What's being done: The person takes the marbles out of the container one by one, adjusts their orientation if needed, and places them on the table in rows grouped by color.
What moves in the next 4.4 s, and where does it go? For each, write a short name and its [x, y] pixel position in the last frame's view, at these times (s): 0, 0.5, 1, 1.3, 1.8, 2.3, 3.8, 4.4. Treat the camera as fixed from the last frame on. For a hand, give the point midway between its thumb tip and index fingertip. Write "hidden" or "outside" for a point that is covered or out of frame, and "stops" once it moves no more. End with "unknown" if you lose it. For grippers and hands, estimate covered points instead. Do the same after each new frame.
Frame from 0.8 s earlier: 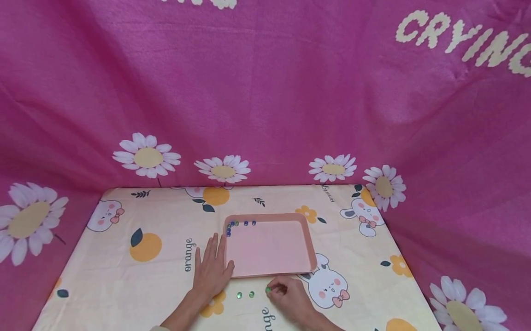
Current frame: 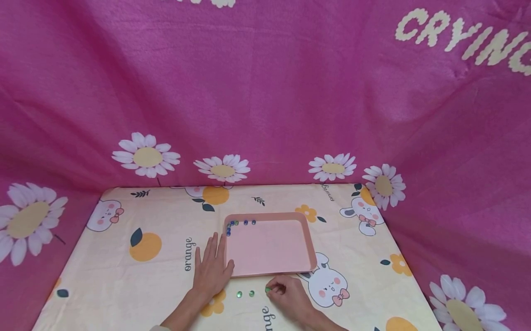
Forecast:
right hand: [271, 286] [271, 286] [271, 286] [270, 287] [270, 287] [265, 277] [246, 226] [244, 226]

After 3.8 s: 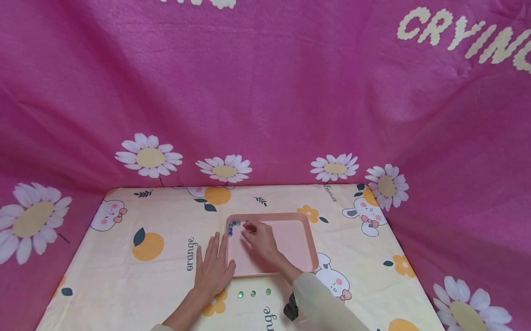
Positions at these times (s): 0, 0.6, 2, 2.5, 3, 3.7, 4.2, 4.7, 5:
green glass marble: [238, 222] [238, 222] [239, 223] [239, 223] [239, 223] [245, 223] [253, 226] [265, 241] [273, 252]
right hand: [247, 226] [246, 226] [245, 222] [244, 221] [244, 220] [249, 221] [257, 223] [267, 237] [275, 249]

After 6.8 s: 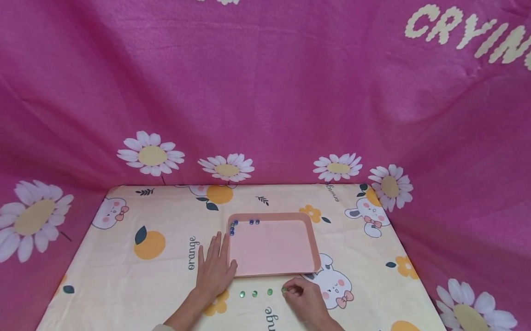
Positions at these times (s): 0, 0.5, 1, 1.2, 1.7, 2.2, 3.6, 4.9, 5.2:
right hand: [287, 286] [286, 285] [286, 286] [286, 287] [282, 278] [269, 244] [240, 223] stops

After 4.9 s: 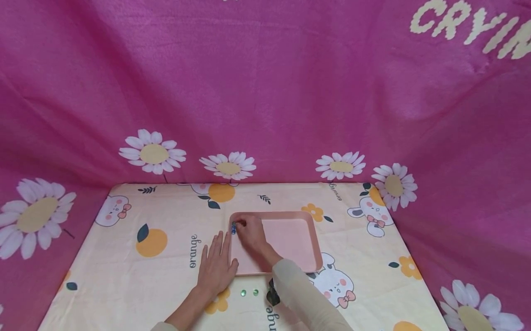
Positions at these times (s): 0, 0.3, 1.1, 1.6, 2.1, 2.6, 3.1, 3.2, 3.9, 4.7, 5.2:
green glass marble: [234, 223] [234, 223] [233, 224] [238, 224] [244, 221] [254, 224] [276, 232] [279, 238] [292, 263] [302, 278] [302, 282]
right hand: [239, 220] [238, 220] [238, 220] [242, 220] [249, 218] [257, 220] [278, 230] [280, 235] [294, 260] [304, 275] [303, 279]

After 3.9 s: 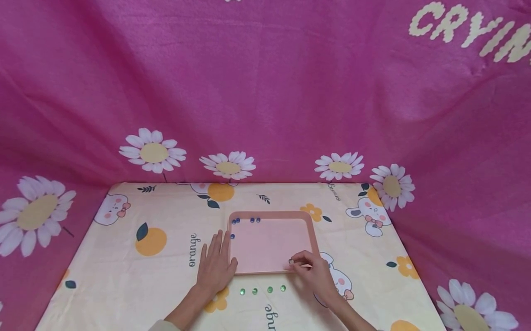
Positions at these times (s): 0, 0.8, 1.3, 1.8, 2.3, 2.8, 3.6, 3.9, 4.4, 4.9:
green glass marble: [291, 262] [301, 277] [301, 281] [298, 284] stops
right hand: [293, 259] [303, 274] [302, 278] stops

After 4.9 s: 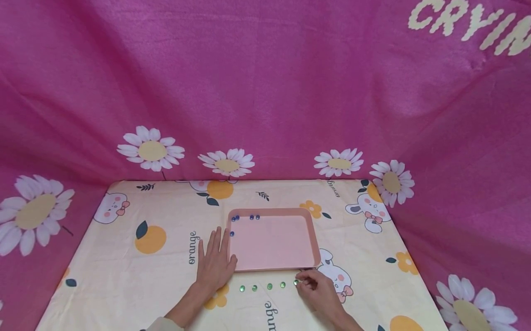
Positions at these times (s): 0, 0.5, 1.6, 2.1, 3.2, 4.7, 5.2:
blue glass marble: [258, 217] [258, 217] [258, 217] [258, 217] [258, 218] [253, 274] [243, 304]
right hand: [300, 276] [295, 265] [267, 213] [264, 215] [262, 215] [256, 270] [248, 299]

